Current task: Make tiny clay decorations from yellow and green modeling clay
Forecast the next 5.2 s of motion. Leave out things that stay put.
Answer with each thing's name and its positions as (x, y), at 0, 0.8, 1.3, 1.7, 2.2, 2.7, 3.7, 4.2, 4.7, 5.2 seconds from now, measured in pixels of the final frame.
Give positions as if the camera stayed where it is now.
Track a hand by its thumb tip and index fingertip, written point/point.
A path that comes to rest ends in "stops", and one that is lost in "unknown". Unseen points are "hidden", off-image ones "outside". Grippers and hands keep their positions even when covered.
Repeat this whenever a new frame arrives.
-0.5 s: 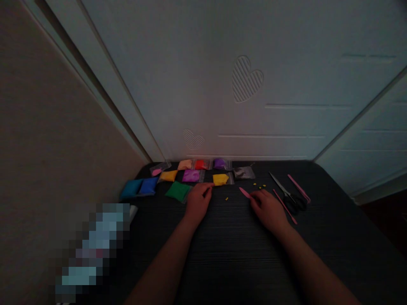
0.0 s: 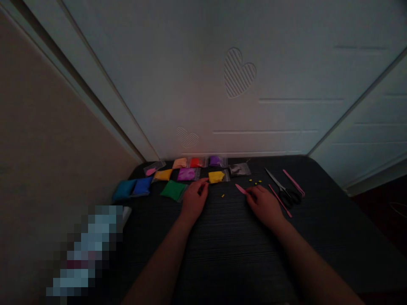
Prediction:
left hand: (207, 186)/(208, 179) (208, 187)/(210, 181) (209, 189)/(210, 184) (214, 190)/(211, 192) (214, 192)/(212, 191) (216, 192)/(211, 193) (212, 189)/(213, 183) stops

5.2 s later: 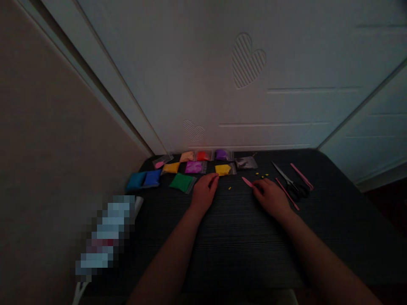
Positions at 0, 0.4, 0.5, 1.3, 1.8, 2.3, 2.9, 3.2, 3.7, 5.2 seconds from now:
left hand: (217, 180)/(219, 175) (217, 181)/(218, 174) (217, 181)/(217, 173) (216, 181)/(217, 172) (218, 180)/(218, 179) (217, 180)/(219, 177) (219, 180)/(220, 179) (219, 181)/(220, 179) (218, 180)/(220, 179) (217, 169)/(218, 168)

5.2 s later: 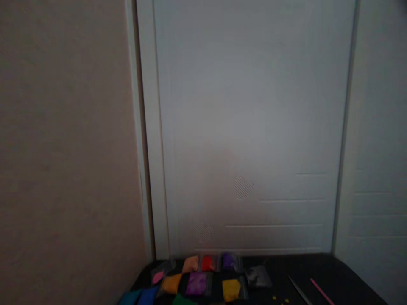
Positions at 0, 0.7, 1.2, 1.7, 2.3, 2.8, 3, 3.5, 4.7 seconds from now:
small yellow clay piece: hidden hidden hidden hidden hidden hidden hidden (225, 271) (227, 252)

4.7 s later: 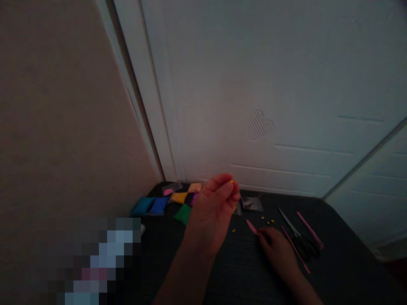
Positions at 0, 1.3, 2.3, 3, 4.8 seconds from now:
small yellow clay piece: (232, 181) (234, 190) (226, 191) (238, 205) (251, 199)
left hand: (230, 185)/(229, 177) (235, 193)/(236, 185) (223, 194)/(228, 183) (244, 214)/(235, 188) (249, 197)/(248, 196)

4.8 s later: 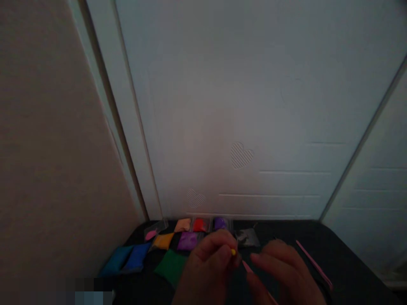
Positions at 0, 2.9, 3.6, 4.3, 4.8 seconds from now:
small yellow clay piece: (233, 252) hidden (257, 286) (255, 283) (254, 283)
left hand: (231, 250)/(231, 247) (242, 273)/(263, 290) (240, 265)/(262, 285) (241, 269)/(262, 286) (237, 269)/(256, 287)

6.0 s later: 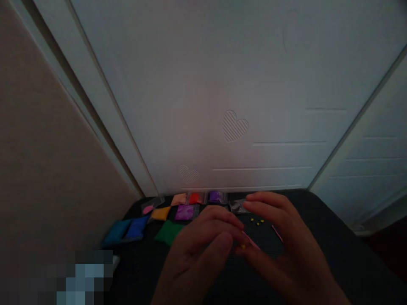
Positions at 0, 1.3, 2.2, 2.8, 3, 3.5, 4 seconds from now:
small yellow clay piece: (243, 247) (245, 246) (247, 243) (244, 234) (244, 232) (250, 240) (258, 250)
left hand: (230, 231)/(251, 248) (235, 237)/(257, 250) (239, 235)/(259, 246) (239, 228)/(245, 232) (239, 228)/(244, 230) (233, 225)/(246, 225) (253, 249)/(259, 249)
right hand: (243, 248)/(245, 207) (242, 248)/(245, 208) (244, 242)/(244, 209) (248, 241)/(254, 204) (252, 239)/(256, 205) (257, 238)/(248, 225) (264, 250)/(262, 252)

